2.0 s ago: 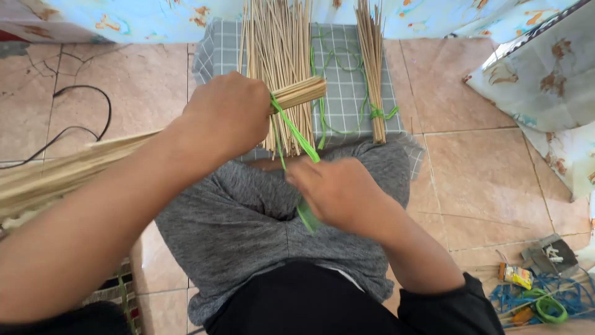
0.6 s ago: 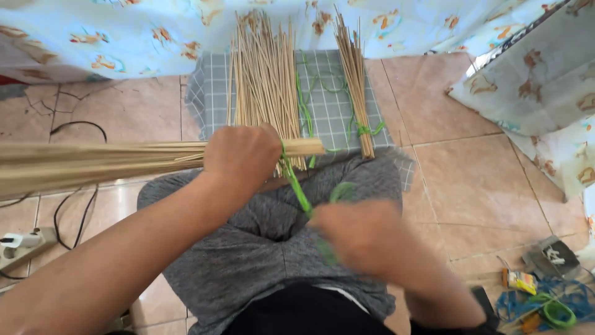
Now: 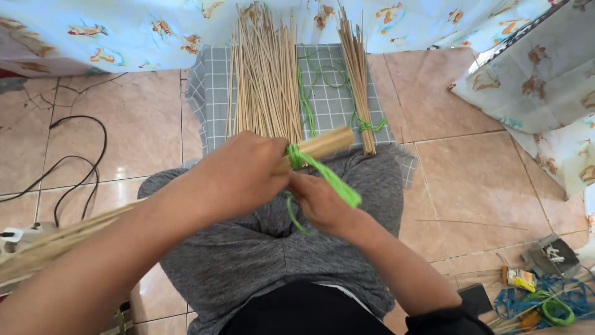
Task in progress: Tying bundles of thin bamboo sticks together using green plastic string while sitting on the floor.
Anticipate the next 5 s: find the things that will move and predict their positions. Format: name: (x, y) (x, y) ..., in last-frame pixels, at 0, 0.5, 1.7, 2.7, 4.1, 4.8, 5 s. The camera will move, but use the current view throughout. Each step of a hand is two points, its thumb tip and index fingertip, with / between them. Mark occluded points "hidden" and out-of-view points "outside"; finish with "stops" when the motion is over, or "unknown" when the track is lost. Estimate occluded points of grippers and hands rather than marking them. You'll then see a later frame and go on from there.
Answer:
bundle of bamboo sticks: (121, 214) (130, 165) (129, 177) (202, 240) (271, 226) (278, 222) (276, 222)
green plastic string: (311, 163) (290, 182) (294, 188) (282, 126) (304, 134) (301, 159) (300, 151)
left hand: (284, 170)/(274, 167) (253, 159)/(250, 158) (261, 180)/(256, 180) (284, 137)/(280, 122) (300, 141)/(299, 134) (311, 146)/(315, 138) (309, 142)/(305, 141)
right hand: (287, 188)/(279, 185) (323, 169)/(302, 166) (335, 130)/(330, 135) (309, 165)/(305, 176) (308, 135)/(306, 131) (314, 125)/(309, 141) (317, 119)/(313, 106)

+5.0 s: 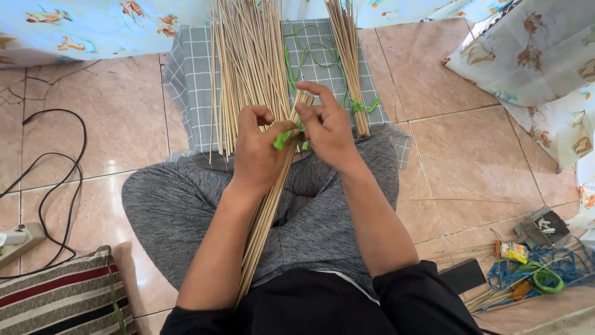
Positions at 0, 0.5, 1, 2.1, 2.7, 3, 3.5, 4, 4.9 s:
bundle of bamboo sticks: (266, 212) (268, 208) (268, 205) (379, 66) (379, 54) (360, 48) (347, 54) (357, 58) (356, 56)
green plastic string: (286, 137) (277, 127) (289, 136) (407, 176) (385, 118) (366, 108) (353, 110) (365, 98) (365, 106)
left hand: (296, 127)/(292, 127) (284, 128)/(295, 129) (267, 118)/(270, 116) (151, 164)/(147, 164) (142, 161)/(140, 163) (143, 161)/(140, 162) (143, 159)/(141, 161) (140, 158)/(137, 160) (177, 143)/(165, 139)
right hand: (303, 103)/(299, 88) (277, 151)/(279, 126) (305, 146)/(298, 144) (410, 155)/(422, 140) (375, 120)/(391, 82) (362, 105)/(371, 82) (352, 110)/(361, 89) (361, 101)/(373, 84) (372, 88)/(370, 84)

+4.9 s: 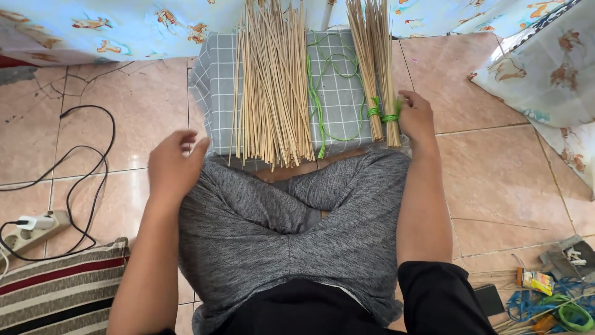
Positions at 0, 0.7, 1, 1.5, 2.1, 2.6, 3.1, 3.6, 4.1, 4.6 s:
bundle of bamboo sticks: hidden hidden hidden (263, 61) (263, 62) (243, 71) (247, 86) (234, 60) (239, 59) (218, 58)
left hand: (206, 140)/(195, 136) (274, 92)/(255, 92) (274, 95)/(254, 90) (267, 96)/(260, 91) (265, 95)/(249, 85) (254, 91)/(246, 91) (266, 94)/(261, 95) (258, 59)/(250, 56) (255, 69)/(251, 74) (246, 74)/(247, 77)
right hand: (402, 98)/(400, 94) (391, 105)/(397, 94) (391, 105)/(398, 94) (394, 100)/(398, 94) (399, 100)/(407, 93) (403, 99)/(413, 90) (433, 141)/(415, 133) (399, 159)/(380, 148) (376, 167)/(366, 154) (347, 142)/(332, 130)

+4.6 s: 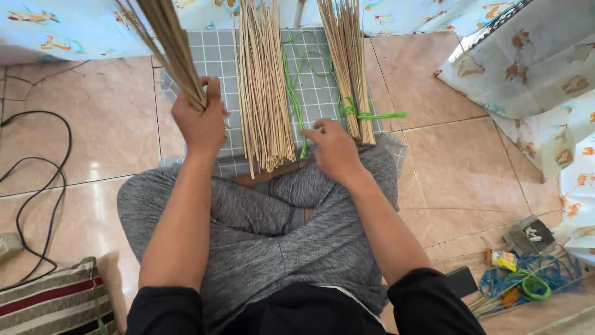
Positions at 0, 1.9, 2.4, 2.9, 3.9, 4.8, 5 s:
bundle of bamboo sticks: (181, 65) (213, 48) (187, 48) (178, 71) (230, 73) (250, 70) (250, 69)
green plastic string: (297, 107) hidden hidden (432, 136) (321, 154) (312, 156) (311, 153)
left hand: (213, 80)/(214, 83) (238, 54)/(240, 51) (213, 48)/(211, 45) (200, 85)/(202, 70) (233, 118)/(226, 117) (238, 110)/(228, 111) (238, 109)/(229, 110)

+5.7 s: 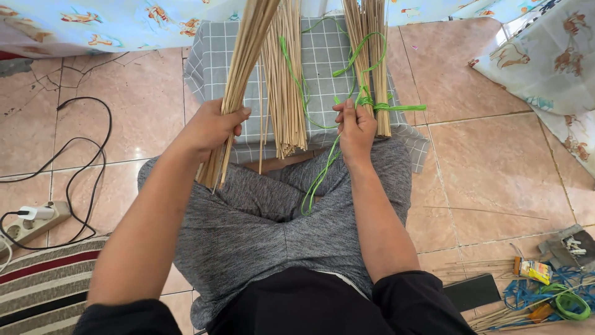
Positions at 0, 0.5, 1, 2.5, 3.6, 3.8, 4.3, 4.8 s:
bundle of bamboo sticks: (237, 79) (204, 44) (196, 59) (236, 58) (202, 61) (194, 66) (183, 59) (217, 79)
green plastic string: (331, 156) (329, 161) (325, 160) (292, 173) (315, 162) (340, 167) (369, 159) (349, 178)
left hand: (247, 109)/(244, 118) (238, 47)/(237, 38) (222, 55)/(217, 68) (272, 62)/(264, 67) (227, 60)/(228, 72) (225, 67)/(224, 77) (233, 70)/(232, 79) (237, 77)/(243, 85)
right hand: (350, 101)/(335, 109) (348, 105)/(334, 114) (342, 107)/(330, 117) (272, 127)/(268, 116) (335, 108)/(329, 102) (366, 89)/(356, 87) (385, 80)/(373, 63) (254, 132)/(257, 140)

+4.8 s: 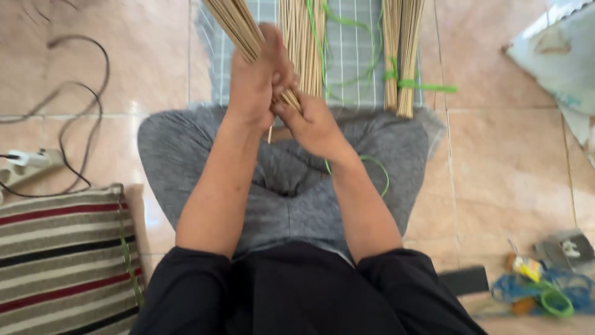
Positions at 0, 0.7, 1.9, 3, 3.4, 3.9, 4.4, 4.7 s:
bundle of bamboo sticks: (246, 39) (238, 16) (283, 101) (222, 150) (214, 151) (223, 157) (121, 110) (105, 155)
green plastic string: (374, 162) (371, 154) (337, 152) (313, 171) (310, 174) (304, 168) (330, 130) (306, 129)
left hand: (274, 38)/(276, 49) (302, 60)/(317, 63) (310, 121)/(280, 114) (323, 121)/(297, 65) (315, 105)/(288, 64) (329, 108)/(327, 97) (287, 135)/(267, 135) (291, 132)/(270, 140)
right hand: (278, 104)/(279, 112) (274, 111)/(279, 115) (322, 94)/(344, 46) (313, 105)/(336, 72) (309, 109)/(336, 66) (304, 107)/(325, 68) (341, 116)/(334, 120) (300, 122)/(290, 120)

